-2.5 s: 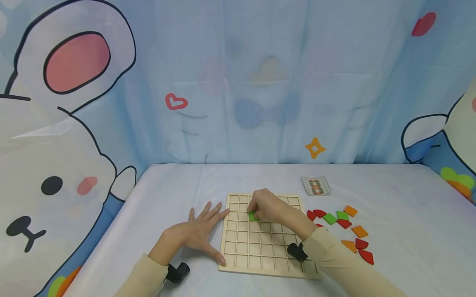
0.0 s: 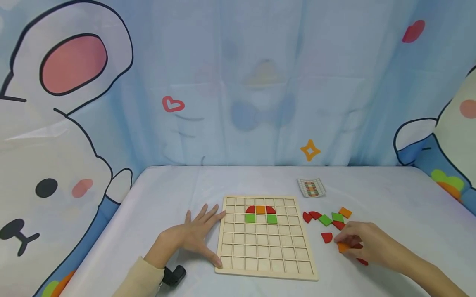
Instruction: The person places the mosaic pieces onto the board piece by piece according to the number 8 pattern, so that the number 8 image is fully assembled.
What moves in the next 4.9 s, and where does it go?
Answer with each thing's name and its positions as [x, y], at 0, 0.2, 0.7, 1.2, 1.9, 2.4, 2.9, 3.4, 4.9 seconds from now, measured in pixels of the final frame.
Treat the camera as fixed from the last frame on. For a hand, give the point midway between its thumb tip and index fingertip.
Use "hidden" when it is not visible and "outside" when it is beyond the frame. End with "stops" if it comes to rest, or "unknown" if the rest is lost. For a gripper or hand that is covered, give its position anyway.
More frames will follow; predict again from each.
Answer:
orange square tile: [344, 247] [343, 246] [343, 247] [336, 243] [276, 229] [262, 228] stops
right hand: [349, 245] [348, 244] [347, 244] [342, 240] [285, 225] [270, 224] [271, 224] [270, 222] [334, 236]

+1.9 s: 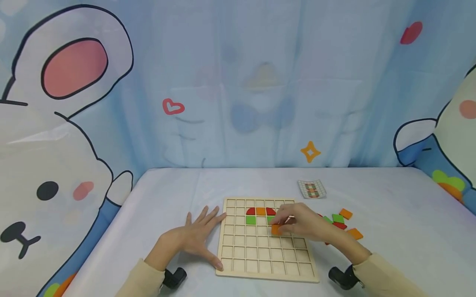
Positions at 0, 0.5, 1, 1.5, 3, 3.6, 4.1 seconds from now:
orange square tile: [277, 230] [262, 230] stops
right hand: [285, 226] [271, 225] [271, 225] [270, 224] [334, 238] [361, 244] unknown

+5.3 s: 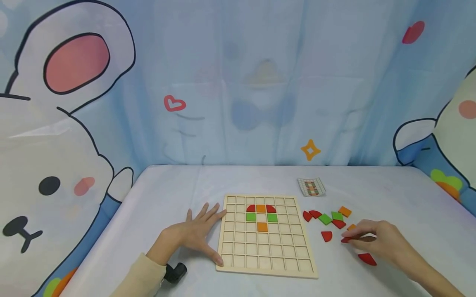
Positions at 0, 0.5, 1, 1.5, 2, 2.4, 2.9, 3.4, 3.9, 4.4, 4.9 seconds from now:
red quarter-circle tile: [347, 239] [330, 233] [305, 227] [277, 224] [274, 227] stops
right hand: [356, 237] [339, 228] [311, 225] [286, 221] [283, 222] [283, 224] [283, 225] [281, 224] [281, 225] [319, 227] [334, 235]

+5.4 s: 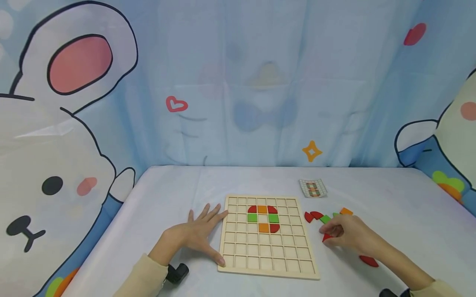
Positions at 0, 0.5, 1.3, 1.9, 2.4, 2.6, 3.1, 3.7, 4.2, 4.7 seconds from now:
red quarter-circle tile: [327, 237] [327, 238] [325, 237] [282, 222] [254, 225] stops
right hand: [333, 234] [333, 237] [332, 237] [291, 219] [264, 221] [263, 220] [263, 222] [261, 224] stops

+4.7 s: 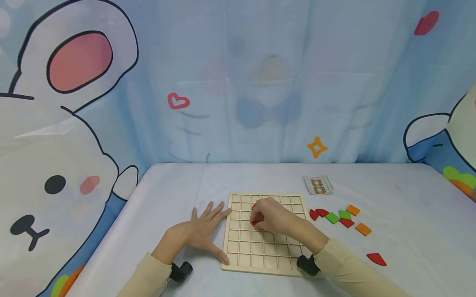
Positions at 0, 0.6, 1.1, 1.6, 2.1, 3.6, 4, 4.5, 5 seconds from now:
orange square tile: [363, 229] [363, 229] [363, 229] [363, 229] [363, 229] [346, 224] [296, 225] [269, 236] [268, 237]
right hand: [265, 224] [269, 227] [329, 240] [373, 253] [375, 236] [353, 221] [303, 221] [277, 230] [277, 231]

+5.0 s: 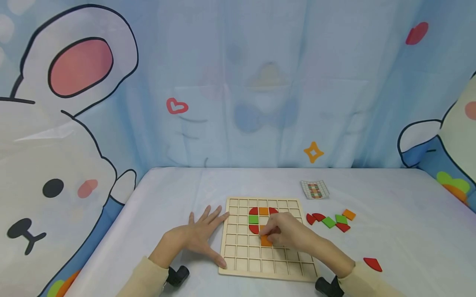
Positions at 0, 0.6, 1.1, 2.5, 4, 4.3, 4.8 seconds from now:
red quarter-circle tile: [373, 264] [373, 264] [373, 264] [372, 263] [329, 241] [306, 239] [300, 245]
right hand: [275, 235] [274, 237] [276, 237] [376, 259] [334, 242] [314, 236] [307, 241]

